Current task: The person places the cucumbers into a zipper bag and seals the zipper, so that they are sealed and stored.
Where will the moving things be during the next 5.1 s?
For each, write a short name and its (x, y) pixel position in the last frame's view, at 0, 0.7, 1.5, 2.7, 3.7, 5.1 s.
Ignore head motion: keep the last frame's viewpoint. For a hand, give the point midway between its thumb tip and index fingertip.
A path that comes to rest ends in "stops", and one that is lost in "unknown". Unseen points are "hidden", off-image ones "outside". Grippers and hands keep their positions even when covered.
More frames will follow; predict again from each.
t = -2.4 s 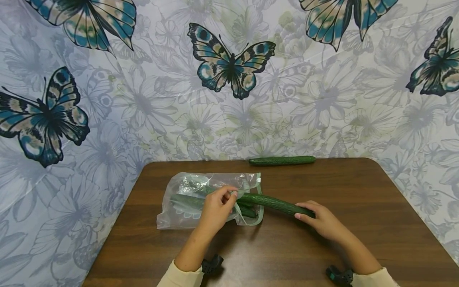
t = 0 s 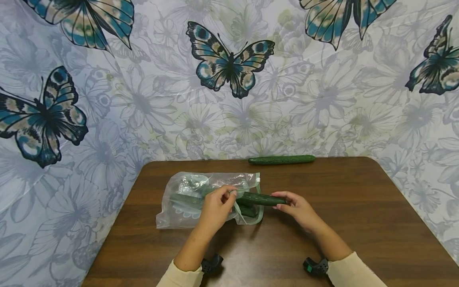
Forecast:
dark green cucumber: (250, 198) (235, 199) (222, 196) (217, 191) stops
right hand: (268, 200) (255, 201) (245, 202) (239, 202) (258, 181) (297, 164)

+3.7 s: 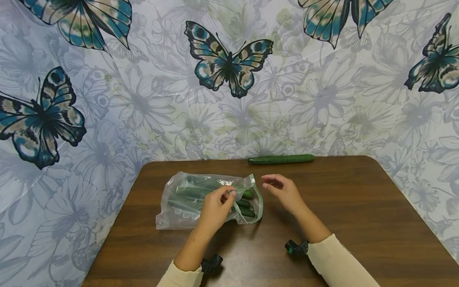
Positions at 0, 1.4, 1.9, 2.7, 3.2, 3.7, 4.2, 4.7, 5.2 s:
dark green cucumber: (281, 159) (281, 159) (281, 159) (282, 162) (283, 166) (284, 169) (288, 173) (289, 177) (297, 181)
right hand: (258, 181) (297, 163) (302, 159) (302, 162) (297, 172) (298, 176) (301, 181) (301, 186) (312, 189)

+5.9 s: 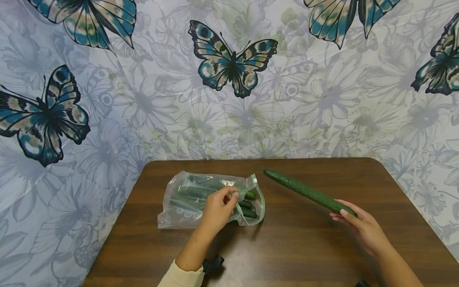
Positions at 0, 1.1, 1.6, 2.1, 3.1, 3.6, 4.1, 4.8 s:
dark green cucumber: (309, 192) (298, 214) (282, 219) (267, 221) (247, 217) (237, 215) (238, 220) (237, 222)
right hand: (332, 206) (327, 220) (311, 219) (295, 219) (269, 216) (258, 215) (263, 220) (261, 223)

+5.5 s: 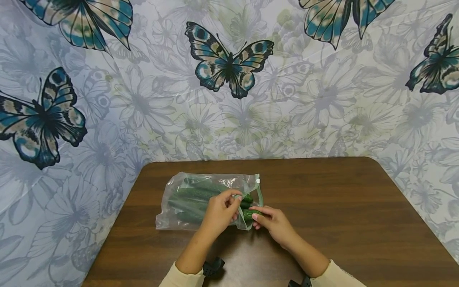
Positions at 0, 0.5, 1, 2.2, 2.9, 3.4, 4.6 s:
translucent zipper bag with green print: (209, 201) (209, 201) (210, 202) (208, 202) (204, 203) (209, 202) (244, 183)
dark green cucumber: (222, 216) (212, 218) (207, 221) (206, 218) hidden hidden hidden
left hand: (237, 196) (237, 196) (237, 197) (235, 197) (233, 196) (212, 172) (210, 137)
right hand: (245, 212) (236, 212) (239, 218) (257, 193) (242, 199) (247, 188) (284, 137)

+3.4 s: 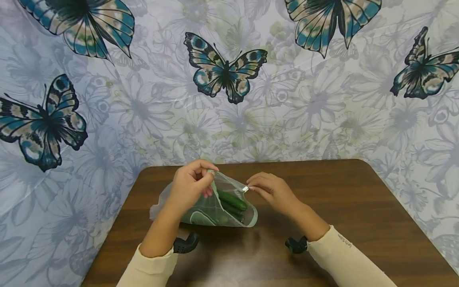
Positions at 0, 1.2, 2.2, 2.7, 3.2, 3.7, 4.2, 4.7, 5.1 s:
translucent zipper bag with green print: (207, 202) (241, 182) (247, 186) (258, 194) (254, 194) (252, 195) (251, 194) (249, 186) (245, 184)
left hand: (209, 172) (208, 139) (221, 144) (241, 137) (251, 139) (247, 144) (240, 148) (233, 145) (227, 144)
right hand: (243, 188) (277, 138) (258, 131) (251, 132) (254, 136) (257, 139) (267, 139) (275, 137) (281, 135)

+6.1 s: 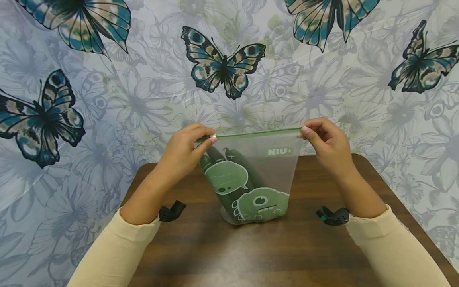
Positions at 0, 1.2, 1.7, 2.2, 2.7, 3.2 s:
translucent zipper bag with green print: (249, 175) (249, 171) (245, 140) (245, 158) (251, 182) (253, 193)
left hand: (211, 137) (199, 130) (200, 120) (203, 152) (213, 194) (221, 220)
right hand: (296, 129) (295, 122) (289, 115) (292, 142) (294, 181) (291, 204)

